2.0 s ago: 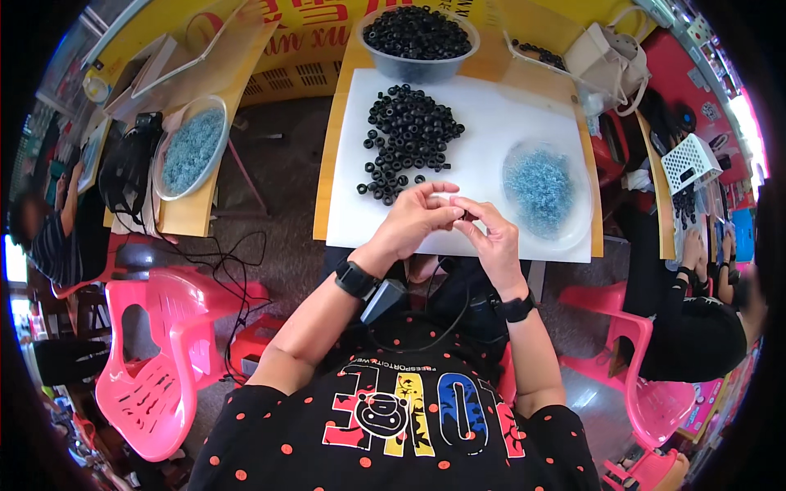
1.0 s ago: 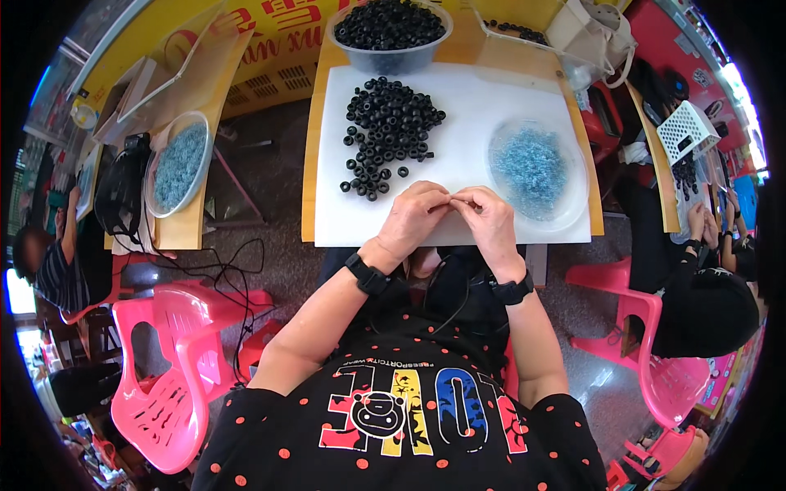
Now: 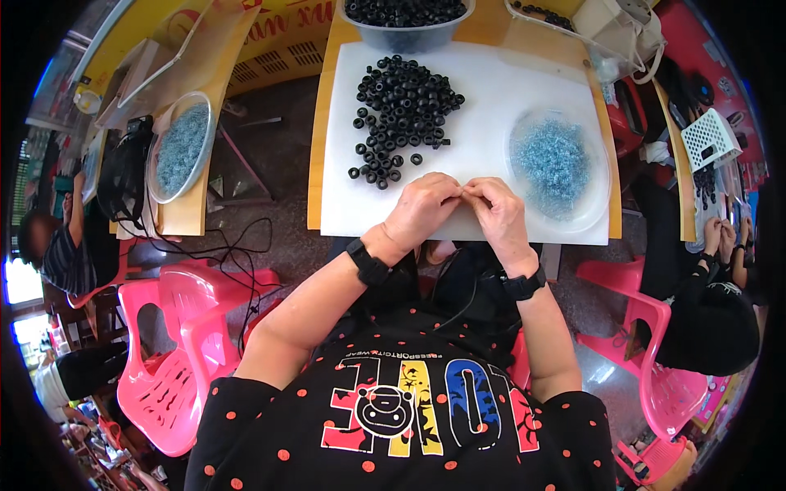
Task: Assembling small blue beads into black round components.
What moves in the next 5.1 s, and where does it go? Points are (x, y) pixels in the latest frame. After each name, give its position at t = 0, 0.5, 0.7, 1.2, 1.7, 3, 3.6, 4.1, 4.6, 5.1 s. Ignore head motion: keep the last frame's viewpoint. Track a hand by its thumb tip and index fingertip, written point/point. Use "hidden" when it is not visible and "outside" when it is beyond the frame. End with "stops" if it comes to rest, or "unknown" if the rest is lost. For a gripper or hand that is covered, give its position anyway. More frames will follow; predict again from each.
black round component: (416, 158) (416, 158) (416, 158) (416, 158) (420, 155) (432, 184) stops
left hand: (456, 199)/(459, 193) (456, 187)/(455, 182) (453, 177)/(456, 181) (423, 178)/(434, 198) (399, 183)/(412, 189) (425, 186)/(432, 176) stops
right hand: (467, 195)/(471, 191) (469, 194)/(469, 183) (465, 204)/(466, 179) (553, 53)/(538, 41) (426, 165)/(428, 153) (573, 199)/(577, 191) (589, 203)/(593, 201) (588, 204)/(591, 188) (585, 208)/(586, 201) (596, 194)/(597, 191)

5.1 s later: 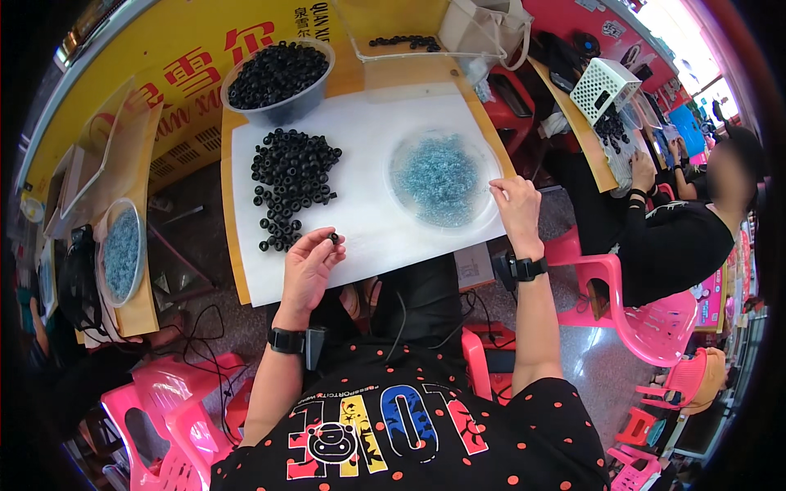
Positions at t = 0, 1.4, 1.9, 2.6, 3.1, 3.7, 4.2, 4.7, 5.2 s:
black round component: (333, 238) (363, 238) (344, 238) (328, 234) (338, 235) (339, 238) (341, 242) stops
small black plug: (333, 195) (333, 195) (333, 195) (348, 214) (339, 237) (341, 240) (344, 244) stops
tiny blue bead: (490, 184) (372, 240) (342, 239) hidden hidden hidden hidden hidden hidden
left hand: (326, 242)/(332, 230) (354, 244)/(360, 227) (337, 242)/(342, 227) (318, 237)/(323, 228) (324, 236)/(333, 226) (331, 237)/(338, 230) (332, 240)/(338, 233) (335, 242)/(341, 236) (336, 246)/(341, 237)
right hand: (494, 190)/(495, 187) (379, 239)/(383, 233) (354, 254)/(348, 238) (353, 221)/(353, 210) (348, 242)/(347, 231) (349, 244)/(349, 234) (355, 247)/(352, 237) stops

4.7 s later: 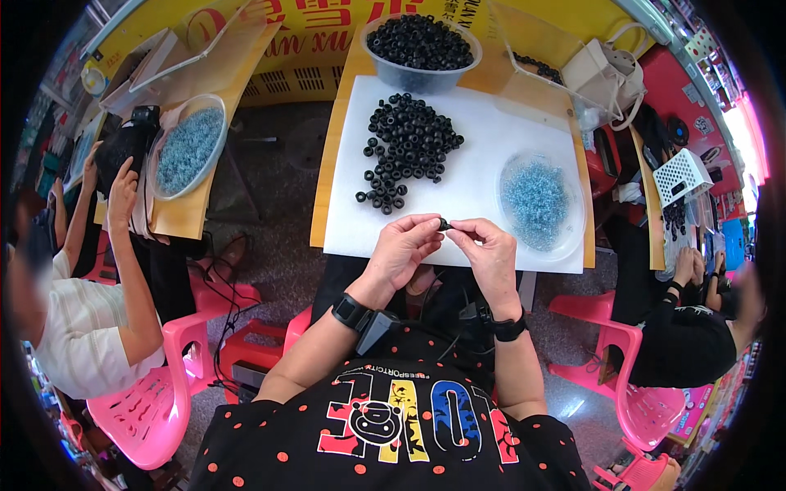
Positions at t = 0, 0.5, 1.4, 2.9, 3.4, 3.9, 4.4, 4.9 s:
black round component: (442, 225) (442, 225) (447, 242) (447, 234) (454, 233) hidden hidden hidden
left hand: (432, 220)/(437, 217) (432, 225)/(438, 218) (440, 240)/(441, 217) (450, 238)/(452, 225) (453, 238)/(454, 228) (448, 240)/(455, 231) (445, 244)/(452, 237) (443, 249)/(451, 239)
right hand: (453, 233)/(455, 223) (450, 235)/(455, 226) (446, 255)/(443, 233) (462, 244)/(461, 232) stops

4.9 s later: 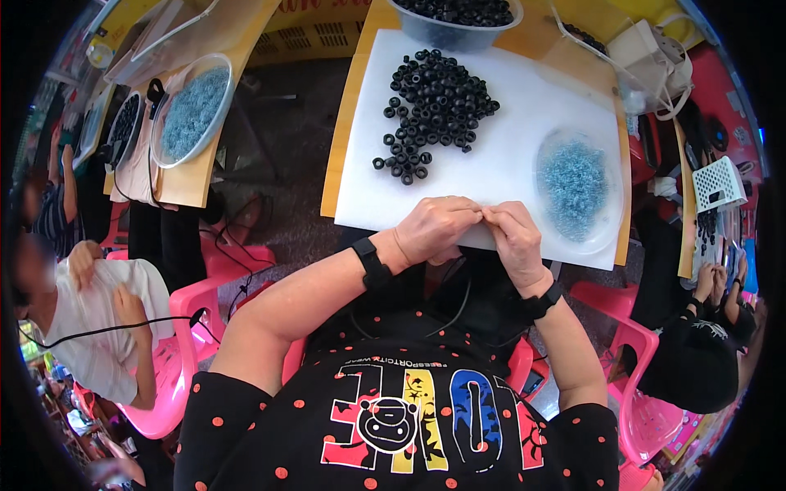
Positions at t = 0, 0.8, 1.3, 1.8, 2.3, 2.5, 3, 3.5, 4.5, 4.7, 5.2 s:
black round component: (465, 147) (465, 147) (479, 133) (478, 170) (471, 172) (473, 174) (491, 189) hidden hidden hidden (487, 191)
tiny blue bead: hidden hidden hidden hidden hidden (600, 210) (594, 202) (577, 203) (534, 206) (531, 203) (492, 190)
left hand: (468, 225)/(478, 215) (479, 213)/(479, 205) (472, 200)/(476, 190) (464, 174)/(470, 161) (458, 172)/(467, 163) (459, 173)/(467, 164) (481, 183)/(494, 176) (507, 217)/(515, 210) (498, 151)/(494, 143) (492, 148)/(496, 135) (476, 187)/(493, 177)
right hand: (489, 220)/(489, 212) (594, 60)/(584, 56) (480, 145)/(479, 131) (514, 192)/(514, 174) (603, 222)/(607, 216) (602, 218)/(605, 213) (597, 210)/(595, 204) (513, 219)/(503, 214) (537, 216)/(541, 208) (532, 213)/(534, 204) (497, 200)/(499, 190)

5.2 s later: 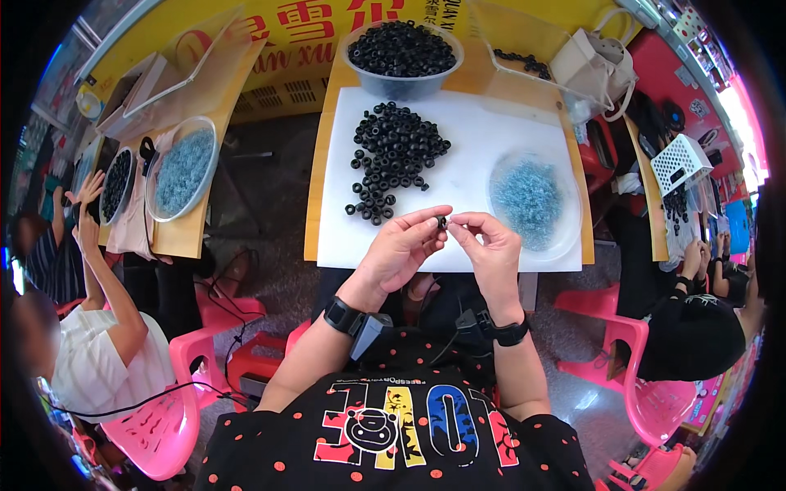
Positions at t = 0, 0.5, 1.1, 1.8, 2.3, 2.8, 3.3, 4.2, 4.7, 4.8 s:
black round component: (442, 222) (429, 227) (400, 217) (422, 226) (423, 228) (427, 238) (433, 253) hidden hidden hidden
black round component: (419, 182) (419, 182) (419, 182) (419, 182) (419, 182) (419, 182) (419, 182) (419, 182) (418, 192) (411, 214)
small black plug: (425, 187) (425, 187) (427, 199) (430, 227) (427, 232) hidden hidden hidden hidden hidden
left hand: (434, 221)/(449, 209) (418, 225)/(428, 213) (392, 219)/(398, 211) (411, 225)/(419, 218) (413, 228)/(422, 219) (420, 234)/(428, 220) (422, 251)/(431, 232) (413, 217)/(423, 241) (404, 210)/(419, 212) (401, 210)/(415, 210)
right hand: (454, 229)/(455, 219) (442, 227)/(438, 215) (428, 202)/(433, 196) (436, 234)/(435, 221) (431, 239)/(432, 228) (429, 248)/(429, 227) (427, 263)/(422, 243) (511, 113)/(501, 104) (420, 201)/(422, 192) (419, 218)/(419, 207)

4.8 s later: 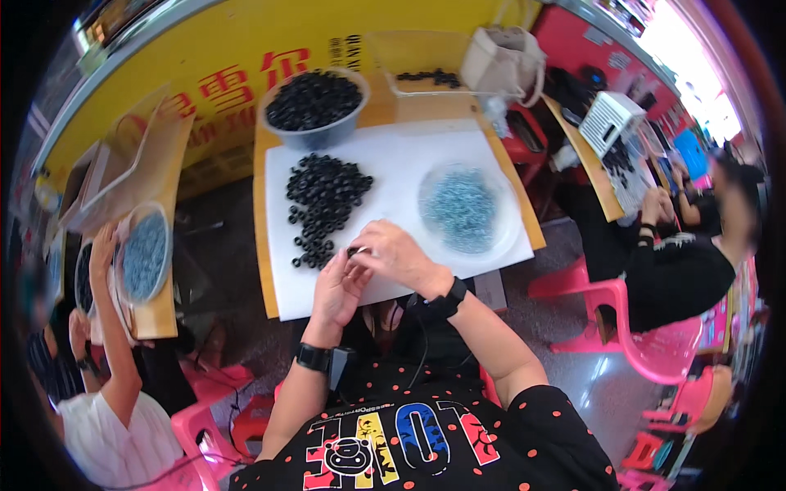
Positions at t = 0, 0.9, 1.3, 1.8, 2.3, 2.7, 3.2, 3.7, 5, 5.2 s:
black round component: (352, 253) (355, 266) (361, 257) (360, 256) (367, 259) (377, 263) (381, 264) (371, 263) (306, 273) (319, 268)
tiny blue bead: hidden hidden hidden (381, 212) (372, 254) hidden hidden hidden hidden hidden
left hand: (343, 251)/(356, 248) (346, 268)/(351, 256) (353, 261)/(358, 248) (354, 259)/(357, 249) (359, 262)/(363, 251) (369, 267)/(375, 255) (371, 262)/(379, 256) (365, 261)/(371, 253) (302, 273)/(307, 259) (313, 268)/(319, 257)
right hand: (361, 254)/(358, 244) (409, 247)/(405, 241) (390, 219)/(389, 217) (387, 217)/(384, 210) (380, 259)/(379, 245) (385, 265)/(383, 251) (386, 261)/(385, 257) (384, 266)/(377, 254) (381, 191)/(381, 183) (389, 214)/(386, 204)

